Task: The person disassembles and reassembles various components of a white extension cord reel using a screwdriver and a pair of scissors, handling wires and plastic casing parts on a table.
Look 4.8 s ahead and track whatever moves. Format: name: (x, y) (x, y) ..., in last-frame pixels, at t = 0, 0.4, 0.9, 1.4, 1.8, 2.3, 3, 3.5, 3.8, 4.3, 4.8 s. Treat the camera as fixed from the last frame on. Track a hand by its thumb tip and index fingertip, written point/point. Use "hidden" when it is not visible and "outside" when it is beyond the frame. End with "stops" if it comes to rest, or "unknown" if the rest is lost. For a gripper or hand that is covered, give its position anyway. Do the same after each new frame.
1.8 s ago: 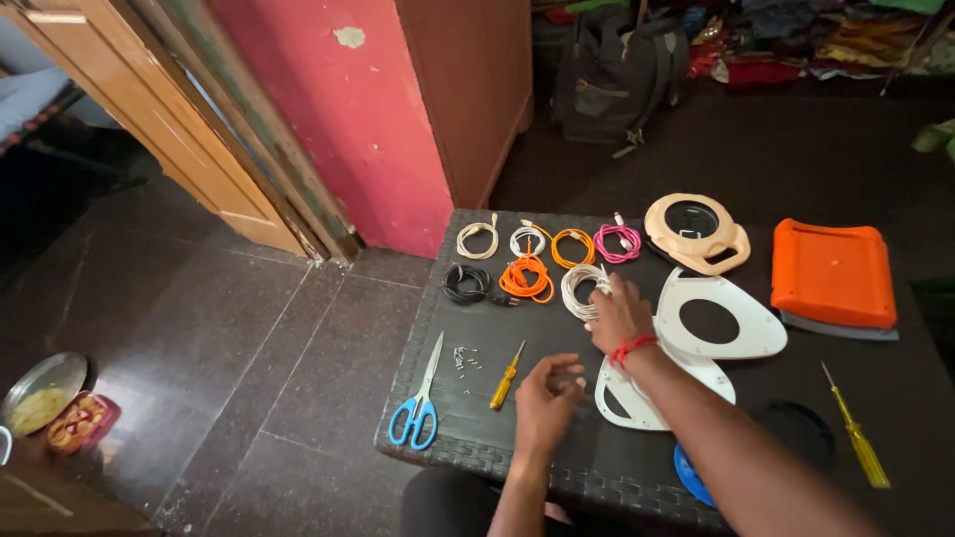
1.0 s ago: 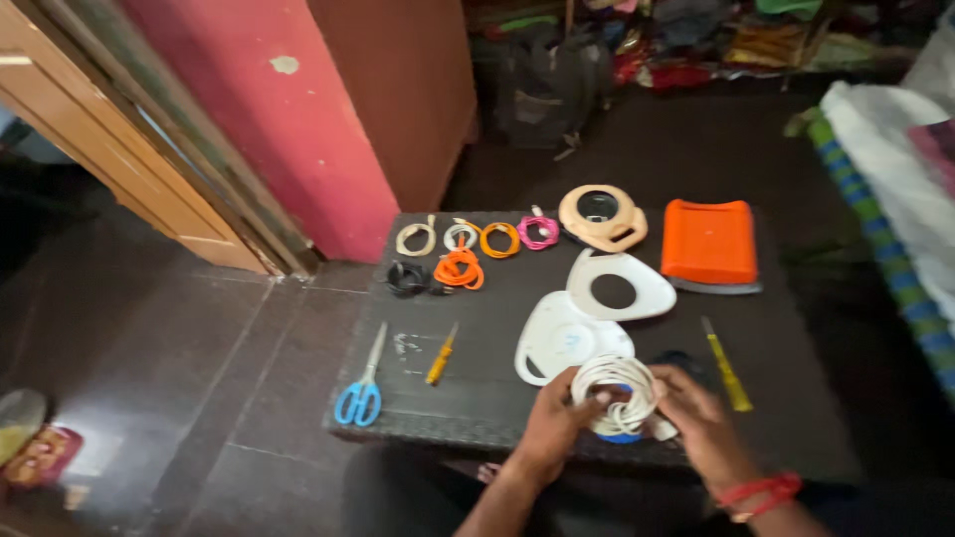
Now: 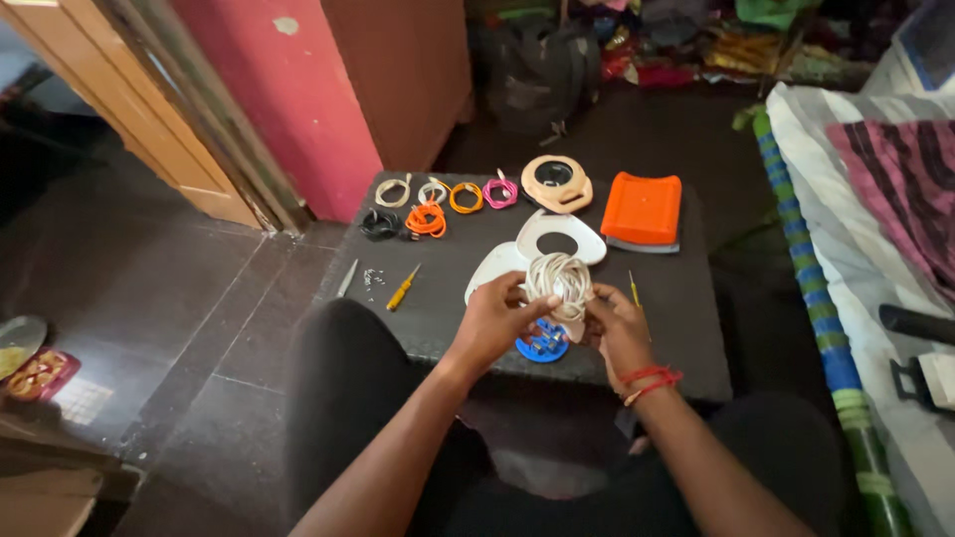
white power cord with plug: (558, 286) (582, 294) (583, 295) (582, 275) (581, 277) (574, 273) (593, 301) (587, 308) (594, 306) (579, 314) (575, 310)
left hand: (553, 302)/(548, 287) (553, 277)/(573, 283) (547, 284)/(573, 283) (548, 271)/(570, 276) (560, 282)/(576, 278) (536, 274)/(553, 271) (567, 284)/(561, 257) (558, 279)/(555, 277) (562, 286)/(553, 273) (556, 288)/(571, 284) (559, 286)/(562, 280)
right hand: (592, 296)/(581, 293) (616, 311)/(605, 309) (616, 316)/(617, 301) (605, 296)/(613, 278) (607, 292)/(606, 292) (622, 282)/(612, 276) (617, 283)/(595, 301) (616, 288)/(586, 306) (626, 279)/(599, 303) (619, 294)/(597, 303) (628, 280)/(619, 294)

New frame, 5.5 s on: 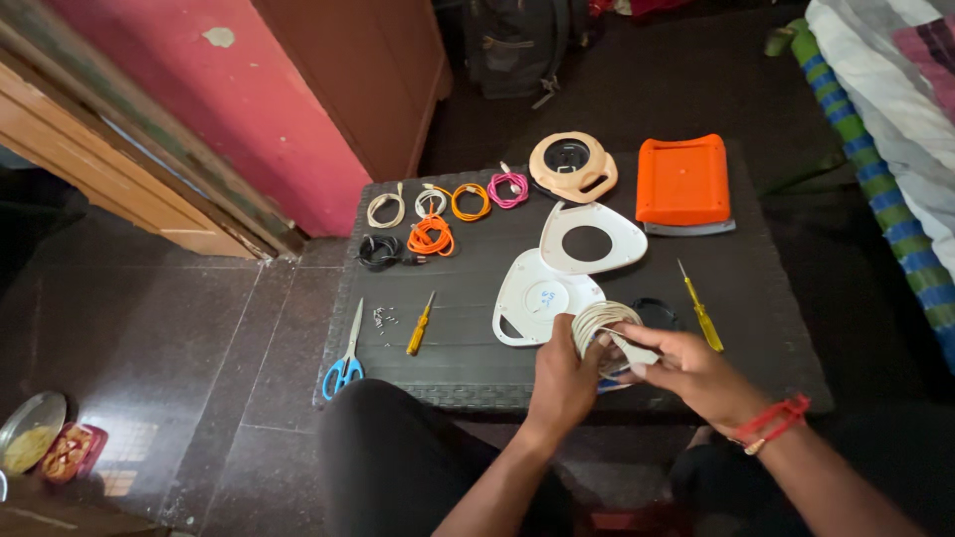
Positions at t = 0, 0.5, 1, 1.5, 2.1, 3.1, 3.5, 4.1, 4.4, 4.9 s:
white power cord with plug: (609, 333) (609, 333) (626, 363) (561, 306) (496, 286) (572, 344) (585, 332) (537, 306) (500, 308) (507, 310)
left hand: (607, 336)/(588, 328) (615, 336)/(600, 332) (607, 348)/(617, 337) (536, 289)/(549, 285) (493, 294)/(496, 284) (511, 308)/(551, 323) (566, 322)/(571, 303) (506, 302)/(509, 273) (488, 291)/(482, 270) (467, 286)/(481, 270)
right hand: (631, 365)/(614, 329) (627, 357)/(633, 335) (663, 331)/(638, 278) (669, 303)/(660, 300) (812, 261)/(803, 240) (586, 398)/(576, 352) (616, 347)/(601, 354) (741, 275)/(709, 300) (751, 253)/(741, 243) (729, 262)/(713, 253)

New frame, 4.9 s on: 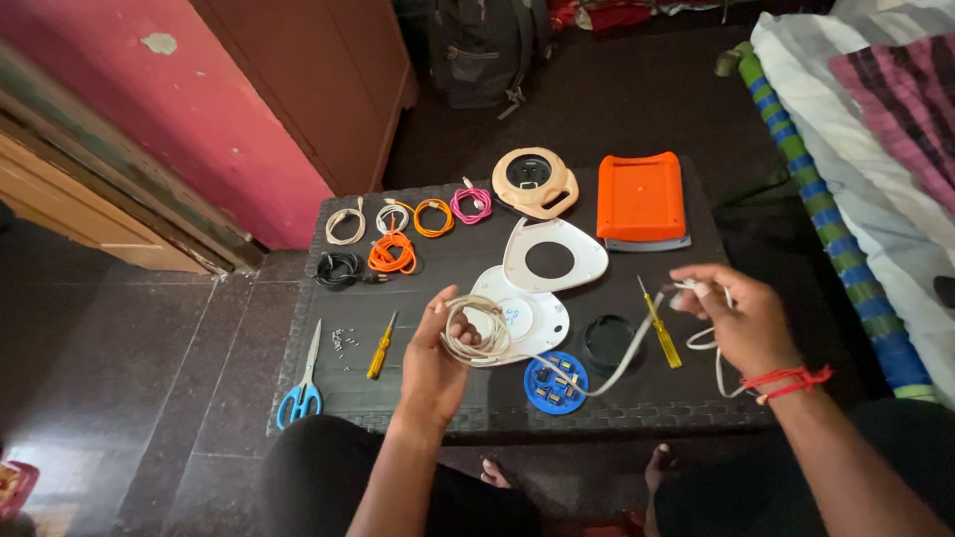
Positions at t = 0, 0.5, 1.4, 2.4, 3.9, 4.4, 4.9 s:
white power cord with plug: (480, 330) (500, 326) (521, 292) (505, 312) (648, 294) (655, 317) (655, 317)
long yellow screwdriver: (660, 325) (660, 325) (660, 325) (660, 325) (660, 325) (661, 347) (669, 360)
black plastic ring: (612, 343) (612, 343) (612, 343) (612, 343) (612, 343) (612, 343) (585, 346)
left hand: (440, 306)/(455, 290) (455, 311)/(476, 290) (488, 322)/(488, 287) (506, 328)/(468, 265) (563, 383)/(581, 347) (573, 370)/(578, 344) (579, 363)/(565, 347)
right hand: (694, 285)/(679, 276) (634, 336)/(645, 277) (748, 271)/(749, 251) (665, 312)/(683, 265) (660, 301)/(688, 253) (657, 365)/(676, 367) (682, 377)/(703, 396)

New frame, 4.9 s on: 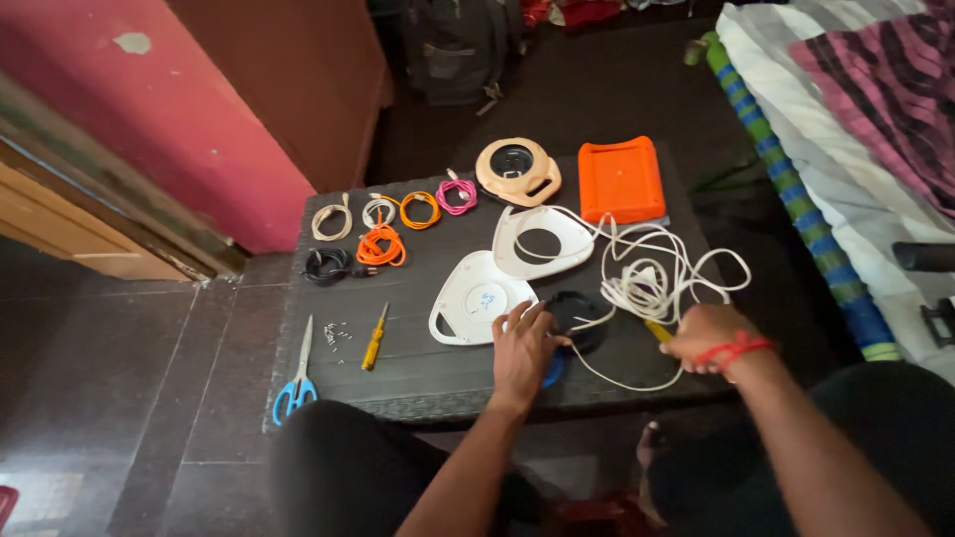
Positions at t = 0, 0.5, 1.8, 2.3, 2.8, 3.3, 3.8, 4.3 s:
white power cord with plug: (651, 283) (651, 283) (651, 283) (651, 283) (651, 283) (626, 312) (623, 291) (601, 311)
long yellow screwdriver: (654, 325) (673, 302) (421, 308) stops
black plastic ring: (571, 319) (520, 289) (369, 337) (355, 341) (394, 326) stops
blue socket disc: (552, 368) (552, 368) (552, 368) (503, 359) (517, 337) (512, 349) (502, 337) (502, 337)
left hand: (567, 340)/(552, 325) (536, 313)/(512, 302) (421, 334)/(413, 342) (433, 309)/(404, 299) (518, 359)/(501, 330) (562, 418)/(561, 364) (557, 373)/(551, 333) (556, 332)/(550, 308)
right hand: (666, 348)/(687, 364) (722, 294)/(729, 311) (444, 329)/(460, 328) (506, 361)/(501, 346) (586, 339)/(577, 307) (618, 337)/(622, 281) (636, 276)/(628, 287) (620, 274)/(581, 300)

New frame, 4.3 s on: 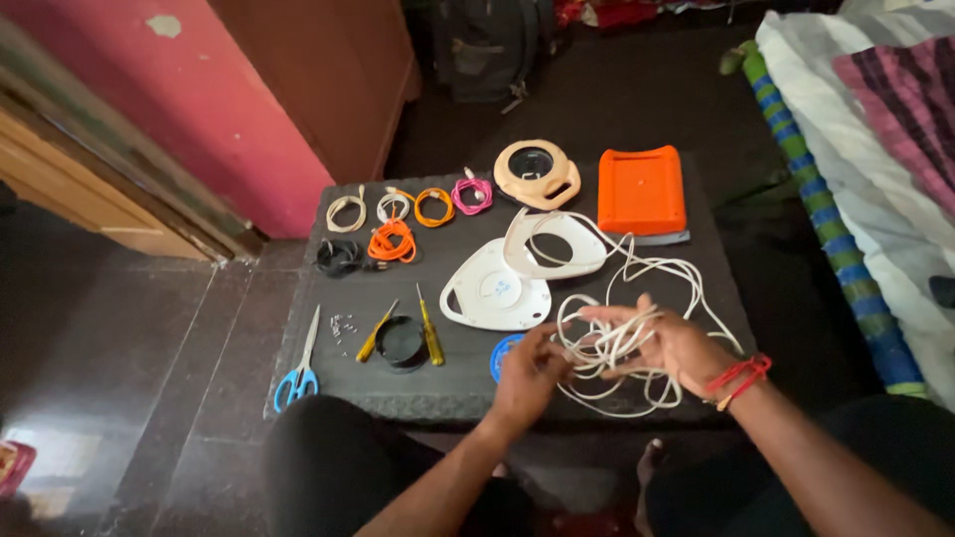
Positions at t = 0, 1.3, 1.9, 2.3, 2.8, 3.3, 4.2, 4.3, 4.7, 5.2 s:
white power cord with plug: (615, 339) (623, 325) (633, 316) (622, 314) (643, 325) (642, 330) (654, 308) (654, 310) (631, 325) (629, 328)
left hand: (566, 355)/(561, 329) (456, 297)/(475, 308) (501, 311)/(514, 298) (577, 340)/(561, 332) (601, 356)/(596, 334) (597, 354)/(589, 348) (535, 308)/(531, 298) (527, 304)/(525, 296) (576, 344)/(574, 334) (582, 362)/(573, 353)
right hand: (639, 304)/(595, 326) (680, 294)/(659, 298) (720, 280)/(698, 271) (691, 297)/(671, 296) (707, 322)/(693, 320) (712, 311)/(687, 307) (901, 269)/(895, 256) (899, 271)/(913, 250) (675, 306)/(655, 314) (738, 278)/(734, 291)

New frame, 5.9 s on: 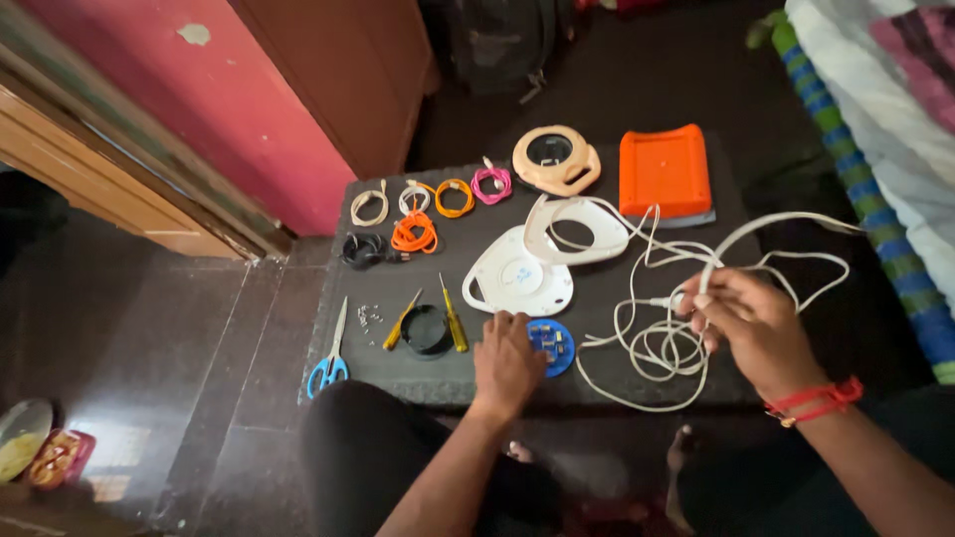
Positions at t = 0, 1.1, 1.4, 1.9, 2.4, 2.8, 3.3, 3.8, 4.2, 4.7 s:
white power cord with plug: (671, 328) (674, 281) (673, 282) (667, 285) (662, 282) (669, 278) (692, 274) (688, 279) (686, 282) (679, 281)
white reel casing with handle slot: (518, 274) (509, 255) (502, 257) (487, 262) (499, 273) (552, 303) (581, 273) (557, 278) (590, 286) (571, 308)
left hand: (547, 356)/(527, 324) (513, 310)/(521, 298) (507, 299)/(515, 294) (504, 284)/(512, 277) (511, 291)/(523, 278) (549, 317)/(569, 303) (574, 313)/(549, 260) (601, 343)/(624, 303) (596, 344)/(621, 301) (561, 314)/(569, 281)
right hand: (700, 297)/(687, 295) (631, 305)/(628, 348) (612, 325)/(594, 311) (623, 302)/(608, 298) (626, 299)/(622, 285) (607, 328)/(612, 309) (671, 277)/(668, 299) (644, 300)/(643, 324) (642, 303)/(644, 327) (610, 332)/(600, 323)

